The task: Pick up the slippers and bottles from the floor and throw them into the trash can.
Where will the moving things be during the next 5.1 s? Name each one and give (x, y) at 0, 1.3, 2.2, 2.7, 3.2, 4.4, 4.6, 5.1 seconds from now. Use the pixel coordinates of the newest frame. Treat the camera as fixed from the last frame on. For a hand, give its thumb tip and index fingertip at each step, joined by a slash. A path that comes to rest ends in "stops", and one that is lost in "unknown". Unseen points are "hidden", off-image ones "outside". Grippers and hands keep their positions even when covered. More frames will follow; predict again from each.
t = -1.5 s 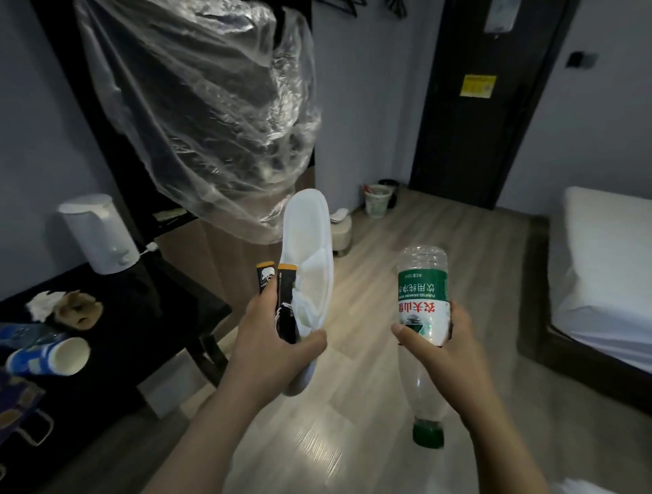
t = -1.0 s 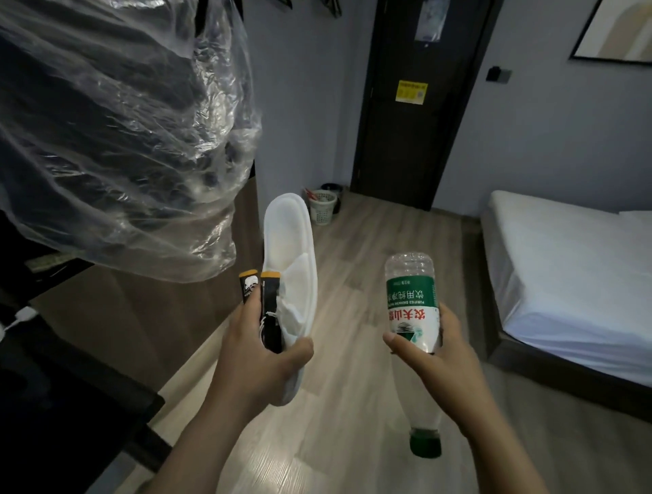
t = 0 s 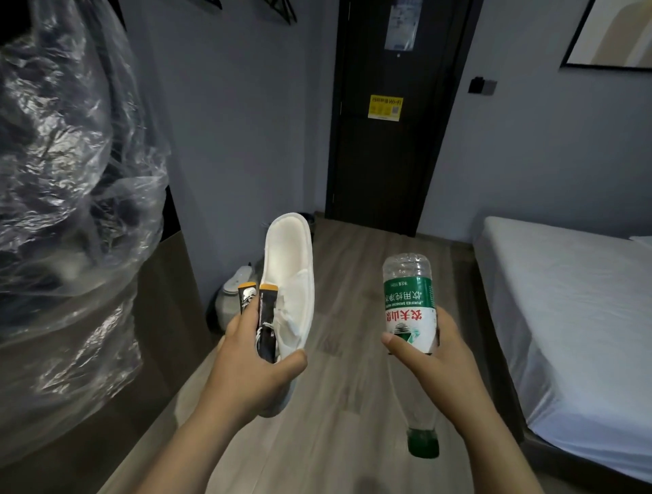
white slipper with black wrappers: (284, 309) (320, 169) (303, 157) (300, 161) (293, 175) (295, 228) stops
green-label plastic bottle: (413, 351) (366, 193) (340, 170) (335, 171) (325, 179) (321, 223) stops
left hand: (300, 353)/(283, 297) (327, 178)/(323, 168) (309, 159)/(304, 155) (307, 162)/(299, 158) (299, 170)/(289, 173) (296, 224)/(291, 224) (294, 225)/(289, 225) (287, 223)/(283, 221)
right hand: (386, 336)/(414, 303) (355, 175)/(363, 170) (331, 154)/(336, 151) (326, 155)/(330, 154) (315, 163)/(321, 163) (312, 211)/(315, 211) (311, 212)/(314, 213) (307, 211)/(313, 212)

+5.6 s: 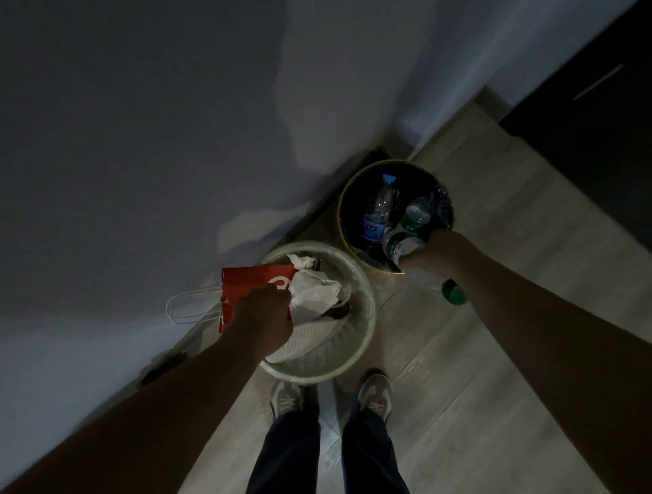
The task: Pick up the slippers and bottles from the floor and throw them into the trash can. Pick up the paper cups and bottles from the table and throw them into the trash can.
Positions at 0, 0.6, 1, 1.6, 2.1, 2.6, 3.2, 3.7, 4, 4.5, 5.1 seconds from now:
green-label plastic bottle: (418, 261) (375, 250) (375, 250) (375, 250) hidden hidden hidden hidden hidden hidden hidden
left hand: (294, 314)/(289, 297) (308, 306)/(305, 295) (331, 286)/(329, 253) unknown
right hand: (400, 263)/(422, 249) (415, 285)/(432, 261) (449, 291)/(457, 257) unknown

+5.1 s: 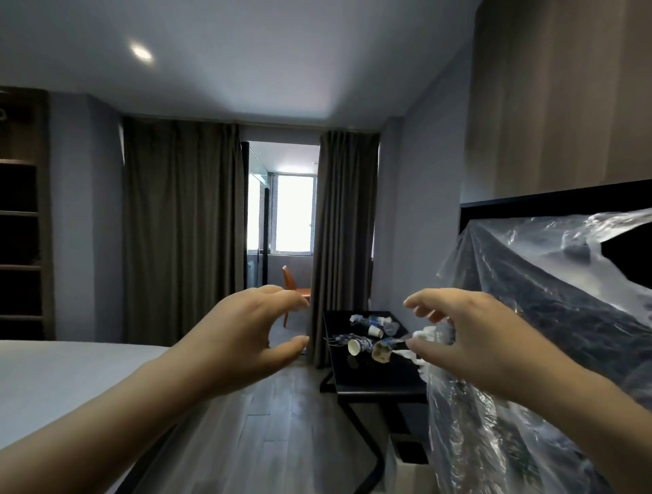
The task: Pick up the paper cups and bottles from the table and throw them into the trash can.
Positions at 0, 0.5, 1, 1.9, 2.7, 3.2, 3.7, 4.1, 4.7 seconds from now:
left hand: (313, 340)/(318, 301) (285, 289)/(289, 275) (296, 290)/(300, 280) (309, 292)/(313, 288) (336, 304)/(339, 302) (342, 309)/(346, 309) (347, 318)/(350, 318) (363, 332)/(361, 335) (366, 344)/(363, 343)
right hand: (402, 344)/(397, 301) (331, 298)/(333, 283) (333, 299)/(335, 291) (336, 302)/(339, 300) (356, 316)/(361, 315) (355, 320)/(361, 319) (358, 326)/(367, 329) (371, 330)/(376, 332) (379, 337)/(384, 338)

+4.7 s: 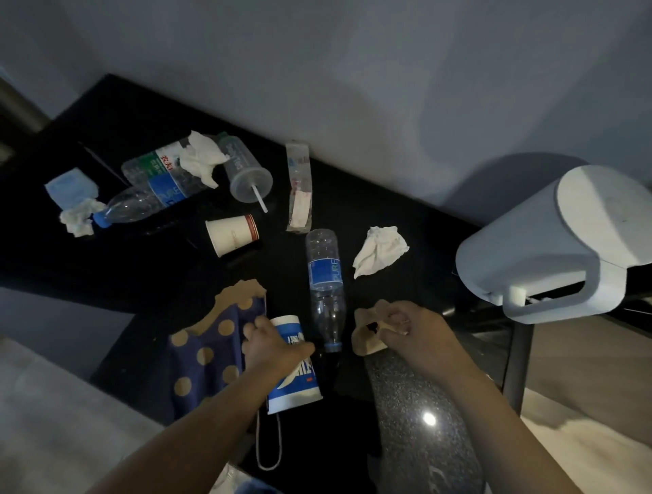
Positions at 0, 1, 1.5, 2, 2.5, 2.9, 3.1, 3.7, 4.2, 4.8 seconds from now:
blue and white paper cup: (290, 364) (207, 360) (100, 388) outside outside hidden hidden hidden hidden hidden
polka-dot paper bag: (217, 351) (164, 327) (118, 294) (165, 386) outside hidden hidden hidden hidden hidden
blue-label plastic bottle: (326, 288) (317, 281) (294, 322) outside outside hidden hidden hidden hidden hidden
left hand: (311, 343)/(268, 323) (235, 342)/(194, 304) (148, 367)/(118, 292) outside/(173, 374) outside unknown
right hand: (380, 330)/(378, 309) (299, 302)/(337, 263) (260, 344)/(302, 306) outside outside unknown

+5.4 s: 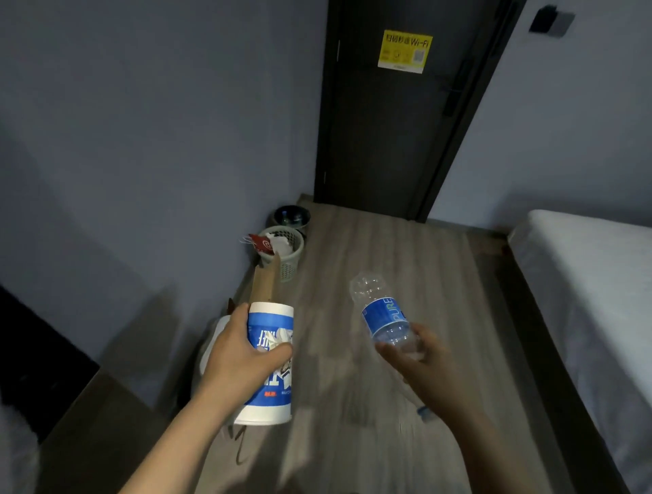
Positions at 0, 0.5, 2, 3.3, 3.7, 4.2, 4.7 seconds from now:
blue and white paper cup: (267, 364) (306, 230) (306, 138) (284, 209) (284, 236) (282, 246) (282, 222)
polka-dot paper bag: (265, 294) (301, 192) (300, 127) (271, 208) (272, 234) (267, 246) (268, 220)
blue-label plastic bottle: (390, 335) (381, 220) (346, 138) (311, 180) (305, 197) (300, 213) (294, 199)
left hand: (288, 348)/(272, 322) (314, 231)/(304, 209) (310, 143)/(304, 131) (289, 206)/(281, 207) (289, 232)/(278, 234) (287, 245)/(273, 243) (283, 217)/(277, 219)
right hand: (379, 343)/(397, 324) (375, 222)/(388, 215) (342, 137)/(347, 138) (308, 179)/(312, 180) (303, 196)/(307, 197) (299, 211)/(303, 211) (300, 196)/(302, 196)

